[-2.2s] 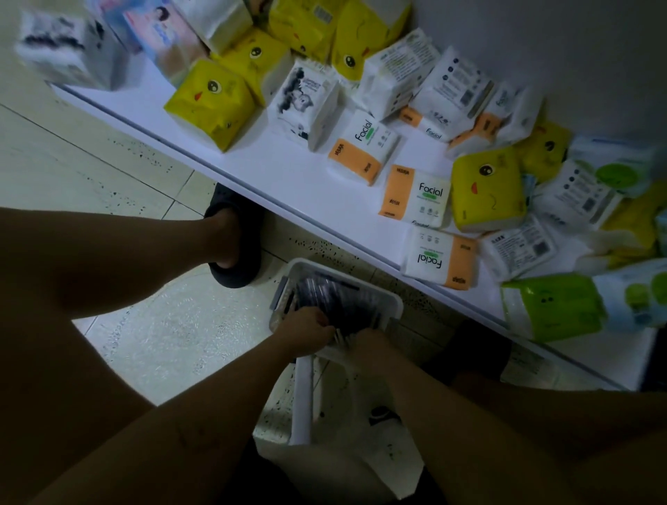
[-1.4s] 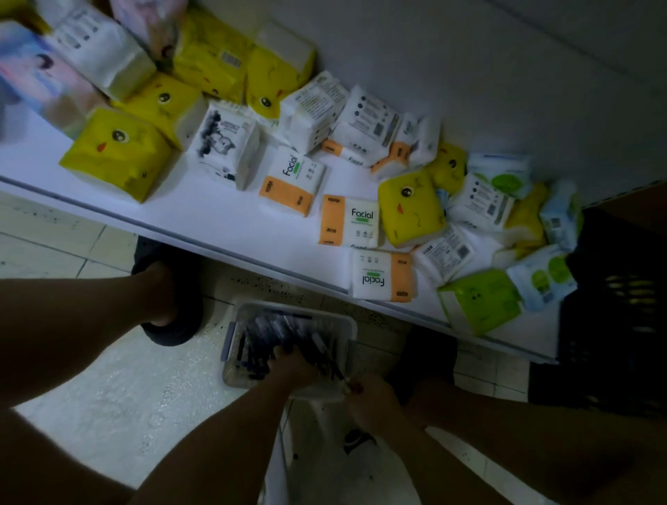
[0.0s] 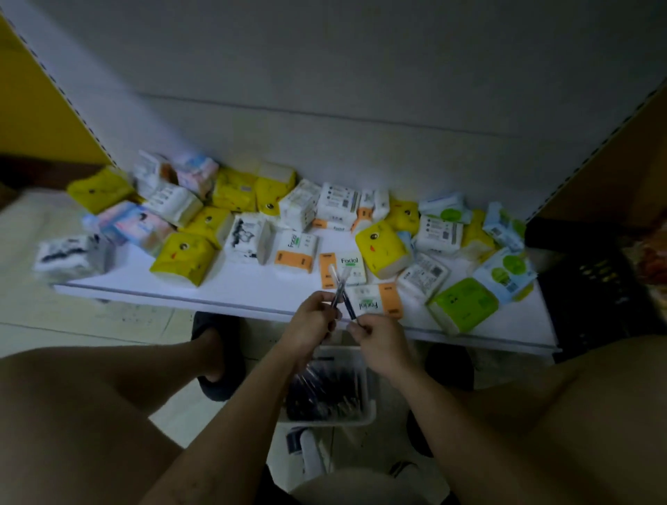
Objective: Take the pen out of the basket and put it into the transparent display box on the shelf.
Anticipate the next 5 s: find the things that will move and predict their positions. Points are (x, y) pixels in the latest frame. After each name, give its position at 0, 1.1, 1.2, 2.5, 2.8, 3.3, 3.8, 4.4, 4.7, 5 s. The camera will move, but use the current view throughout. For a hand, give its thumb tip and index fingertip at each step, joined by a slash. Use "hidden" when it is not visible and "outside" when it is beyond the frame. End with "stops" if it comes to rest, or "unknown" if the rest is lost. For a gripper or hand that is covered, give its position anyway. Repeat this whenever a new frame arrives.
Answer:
black pen with clear cap: (339, 288) outside outside outside outside outside stops
black pen with clear cap: (344, 295) outside hidden outside outside outside outside stops

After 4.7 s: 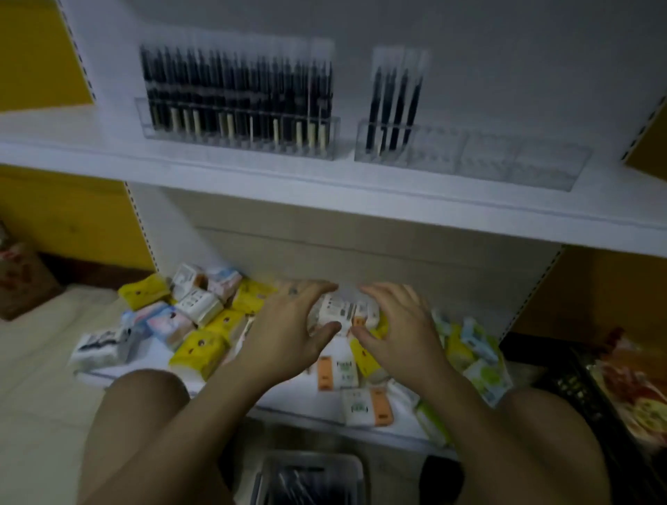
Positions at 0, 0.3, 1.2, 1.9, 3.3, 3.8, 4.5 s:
black pen with clear cap: hidden hidden hidden hidden hidden (328, 466) (328, 391)
left hand: (339, 322)/(336, 286) (340, 390)/(327, 353) (311, 501)/(301, 499) outside (316, 498)/(310, 498) (300, 502)/(306, 502) (307, 412)/(313, 364)
right hand: (353, 325)/(358, 287) (339, 395)/(343, 357) outside outside (328, 486)/(326, 482) (330, 484)/(328, 476) (323, 393)/(324, 399)

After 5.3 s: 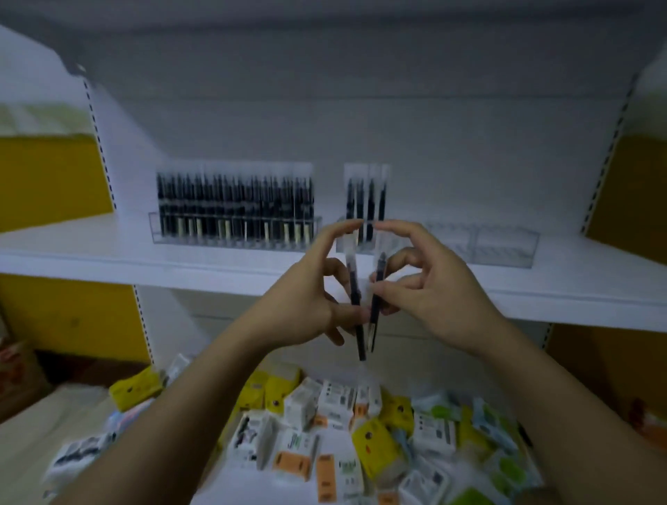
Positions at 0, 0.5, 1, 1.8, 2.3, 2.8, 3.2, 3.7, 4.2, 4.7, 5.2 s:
black pen with clear cap: (355, 297) (378, 199) (381, 177) (367, 206) (365, 214) stops
black pen with clear cap: (377, 292) (421, 212) (399, 169) (379, 203) (377, 205) (377, 212) stops
left hand: (370, 314)/(369, 223) (390, 163)/(397, 115) (398, 147)/(404, 111) (381, 172)/(384, 149) (380, 180)/(375, 164) (375, 181)/(377, 164) (383, 192)/(380, 153) (338, 274)/(330, 246) (320, 443)/(312, 411) outside outside
right hand: (373, 283)/(373, 219) (423, 164)/(418, 136) (407, 124)/(410, 107) (383, 165)/(387, 153) (382, 168)/(383, 153) (385, 177)/(381, 164) (381, 184)/(381, 154) (362, 289)/(365, 252) (326, 455)/(325, 419) outside outside

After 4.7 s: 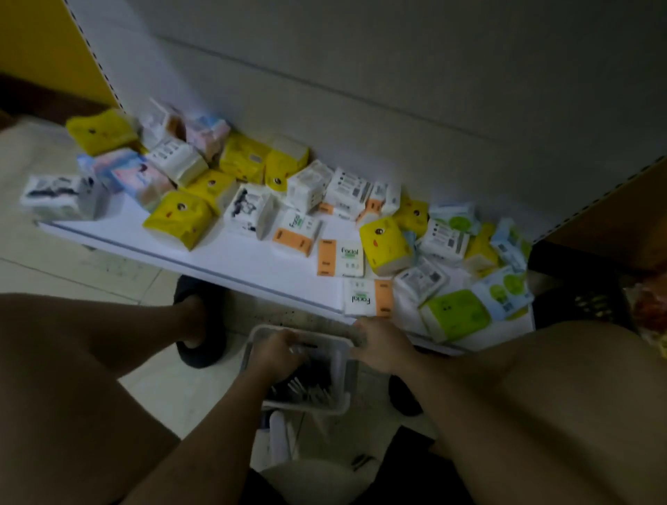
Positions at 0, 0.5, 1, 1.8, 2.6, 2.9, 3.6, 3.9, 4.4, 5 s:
black pen with clear cap: hidden hidden hidden hidden hidden hidden (289, 347) (284, 320) (279, 212) hidden
black pen with clear cap: hidden hidden hidden hidden hidden hidden (314, 347) (312, 321) (308, 211) hidden
left hand: (304, 356)/(303, 348) (284, 358)/(283, 356) (283, 376)/(275, 363) (305, 382)/(306, 376) (311, 376)/(308, 367) (313, 385)/(300, 380) (297, 362)/(289, 352) (291, 326)/(288, 318) (284, 213)/(281, 211) unknown
right hand: (346, 351)/(349, 337) (313, 385)/(315, 382) (298, 399)/(304, 393) (333, 374)/(321, 380) (319, 370)/(314, 369) (319, 374)/(315, 373) (318, 364)/(316, 355) (311, 355)/(307, 344) (298, 250)/(301, 227) unknown

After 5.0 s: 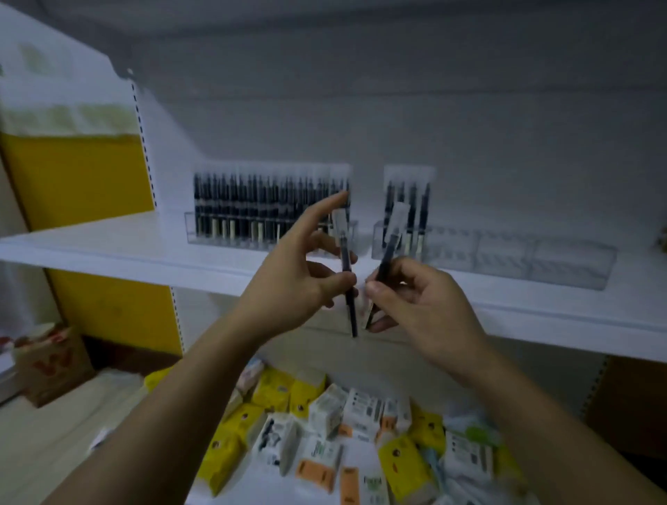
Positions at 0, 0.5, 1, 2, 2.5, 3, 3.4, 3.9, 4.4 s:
black pen with clear cap: (347, 273) (418, 181) (456, 172) (446, 178) (438, 202) (430, 212) (432, 212) (433, 211) (442, 201)
black pen with clear cap: (385, 266) (468, 178) (467, 172) (453, 207) (452, 212) stops
left hand: (355, 273)/(350, 190) (432, 142)/(441, 110) (475, 131)/(478, 112) (459, 141)/(458, 127) (454, 169)/(453, 156) (441, 180)/(441, 169) (440, 186)/(444, 166) (442, 186)/(444, 162) (435, 210)/(439, 159)
right hand: (367, 282)/(365, 283) (460, 155)/(475, 102) (459, 136)/(471, 104) (445, 186)/(452, 156) (443, 201)/(450, 159) (446, 210)/(450, 158) (444, 218)/(446, 158) (442, 221)/(452, 153) (432, 226)/(446, 153)

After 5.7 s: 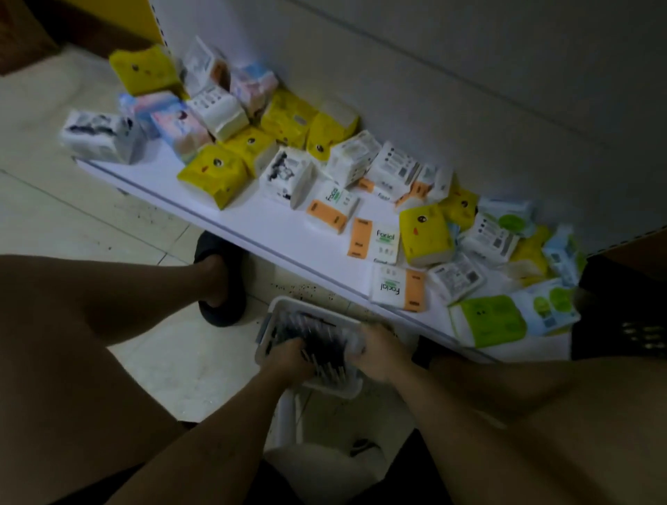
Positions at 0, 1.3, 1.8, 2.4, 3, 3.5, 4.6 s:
black pen with clear cap: hidden hidden hidden hidden (323, 304) (391, 262) hidden
black pen with clear cap: hidden hidden (318, 335) (326, 328) (354, 311) (409, 265) hidden
left hand: (315, 363)/(312, 353) (291, 348)/(293, 350) (305, 344)/(297, 330) (294, 330)/(295, 338) (327, 300)/(322, 272) (413, 223)/(457, 172) unknown
right hand: (345, 354)/(349, 331) (300, 367)/(306, 373) (324, 353)/(322, 344) (323, 338)/(325, 342) (346, 314)/(349, 317) (400, 251)/(459, 172) unknown

